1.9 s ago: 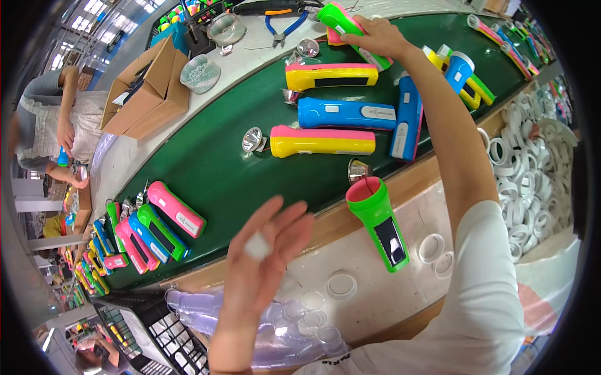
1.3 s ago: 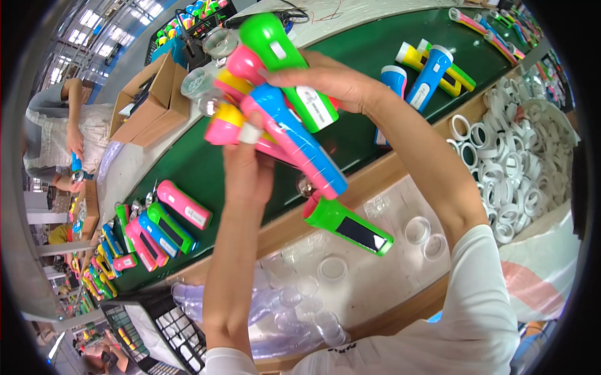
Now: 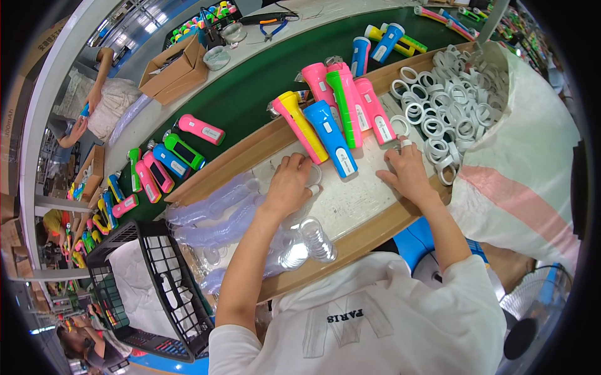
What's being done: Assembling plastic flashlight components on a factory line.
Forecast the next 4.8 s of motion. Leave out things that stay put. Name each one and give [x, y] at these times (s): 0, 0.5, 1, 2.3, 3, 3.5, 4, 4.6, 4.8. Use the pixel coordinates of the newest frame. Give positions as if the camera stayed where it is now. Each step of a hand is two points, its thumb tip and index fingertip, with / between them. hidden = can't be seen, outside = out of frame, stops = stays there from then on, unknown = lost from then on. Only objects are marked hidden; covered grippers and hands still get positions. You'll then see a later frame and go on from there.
yellow and pink flashlight: [300, 127] [300, 127] [288, 133] [256, 183] [255, 262] [263, 250] [291, 226] [294, 217] [289, 223]
white plastic ring: [398, 155] [369, 188] [323, 179] [332, 176] [293, 208] [308, 229] [314, 206] [315, 193] [312, 192]
clear plastic lens: hidden [279, 194] [323, 179] [331, 176] [293, 208] hidden hidden hidden hidden
left hand: [315, 188]/[309, 155] [282, 194]/[284, 184] [297, 148]/[284, 128] [254, 230]/[256, 210] [225, 291]/[238, 273] [243, 282]/[247, 240] [271, 260]/[276, 233] [281, 247]/[283, 219] [282, 252]/[273, 222]
right hand: [386, 169]/[392, 156] [371, 194]/[362, 176] [340, 160]/[314, 168] [321, 194]/[335, 149] [296, 233]/[286, 193] [305, 254]/[290, 210] [304, 190]/[291, 200] [305, 171]/[296, 191] [315, 172]/[297, 180]

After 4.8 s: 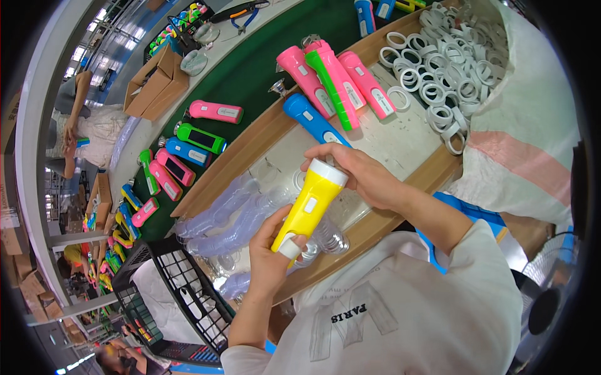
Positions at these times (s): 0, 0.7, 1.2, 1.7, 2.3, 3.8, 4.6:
yellow and pink flashlight: [309, 206] [353, 242] [302, 200] [325, 26] stops
pink and green flashlight: [216, 112] [216, 112] [216, 112] [216, 112] [216, 112] [280, 212] [294, 233]
white plastic ring: [328, 172] [351, 214] [303, 154] hidden hidden hidden hidden
white plastic ring: hidden hidden hidden [419, 124] [307, 176] [323, 160] [327, 178]
clear plastic lens: hidden hidden hidden hidden [303, 175] [323, 160] hidden
left hand: [307, 237]/[293, 208] [353, 284]/[357, 255] [303, 222]/[313, 203] [259, 173]/[254, 155] [288, 170]/[285, 163] [269, 273]/[279, 251] [287, 278]/[285, 243]
right hand: [327, 151]/[310, 163] [370, 216]/[360, 205] [370, 142]/[365, 133] [418, 120]/[424, 101] [320, 151]/[304, 166] [339, 140]/[316, 141] [332, 184]/[301, 173]

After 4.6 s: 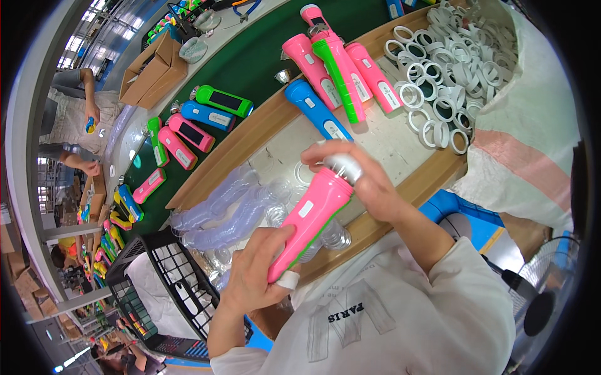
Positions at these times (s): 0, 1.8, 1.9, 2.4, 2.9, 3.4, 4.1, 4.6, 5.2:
pink and green flashlight: [311, 223] [335, 190] [335, 192] [347, 215] [358, 218] [358, 186] [351, 212] [273, 103] outside
white plastic ring: [344, 167] [361, 155] [359, 163] [351, 174] [367, 178] [357, 157] [359, 177] [255, 77] outside
clear plastic lens: hidden hidden hidden hidden hidden [353, 157] [359, 175] hidden hidden
left hand: [297, 272]/[296, 234] [321, 229]/[323, 197] [316, 228]/[321, 201] [350, 247]/[340, 225] [353, 240]/[333, 214] [353, 233]/[344, 211] [351, 244]/[339, 217] [257, 134]/[261, 132] [265, 166]/[261, 156]
right hand: [350, 173]/[316, 161] [355, 140]/[334, 156] [354, 140]/[333, 153] [354, 170]/[348, 169] [360, 175]/[365, 171] [353, 158]/[347, 144] [348, 186]/[351, 170] [396, 121]/[406, 102] [408, 112]/[418, 108]

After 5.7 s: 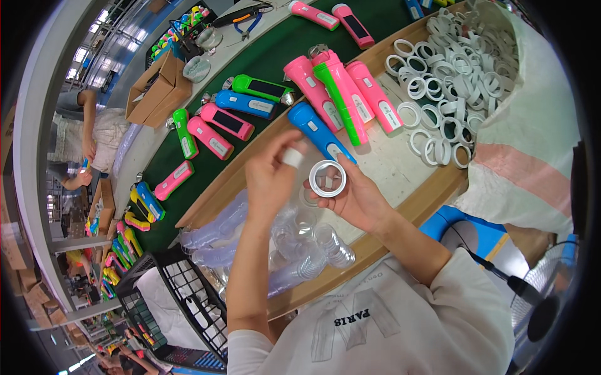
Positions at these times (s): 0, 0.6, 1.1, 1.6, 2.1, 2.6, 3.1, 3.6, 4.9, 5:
green and blue flashlight: [259, 89] [247, 95] [258, 169] [308, 227] [315, 258] [323, 216] [334, 226] [348, 251] [273, 88] [273, 88]
blue and pink flashlight: [245, 104] [221, 106] [230, 130] stops
white plastic ring: [328, 178] [327, 185] [325, 171] [328, 170] [347, 221] [345, 178] [334, 188] [353, 216] [277, 61] [277, 61]
clear plastic lens: [328, 178] [329, 177] [329, 173] [333, 176] [334, 178] [336, 181] [338, 185] [357, 218] hidden hidden
left hand: [298, 147]/[295, 135] [263, 109]/[258, 103] [246, 212]/[265, 189] [275, 262]/[310, 239] [304, 273]/[302, 236] [311, 248]/[311, 216] [346, 256]/[332, 222] [353, 276]/[347, 245] [286, 212]/[282, 197] [285, 208]/[283, 198]
right hand: [345, 153]/[318, 169] [347, 154]/[327, 173] [347, 155]/[321, 162] [346, 158]/[326, 154] [359, 242]/[328, 207] [335, 166]/[320, 187] [346, 185]/[332, 171] [351, 234]/[355, 211] [408, 131]/[413, 124] [414, 129]/[419, 122]

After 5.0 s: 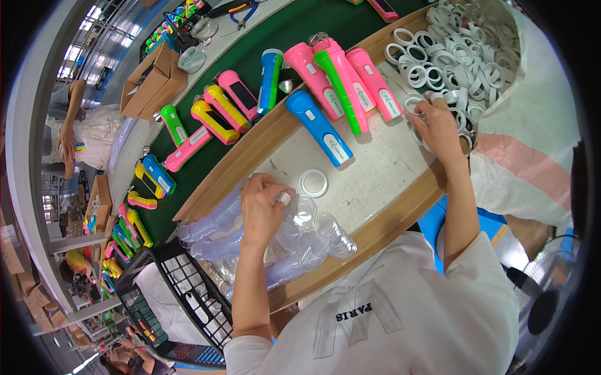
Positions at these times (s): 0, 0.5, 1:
blue and pink flashlight: [239, 95] [239, 95] [248, 79]
white plastic ring: [416, 106] [320, 173] [321, 157]
clear plastic lens: [286, 197] [317, 173] [321, 157]
left hand: [285, 198]/[282, 188] [294, 156]/[291, 147] [269, 103]/[262, 92]
right hand: [414, 117]/[419, 111] [324, 192]/[316, 148] [324, 181]/[315, 138]

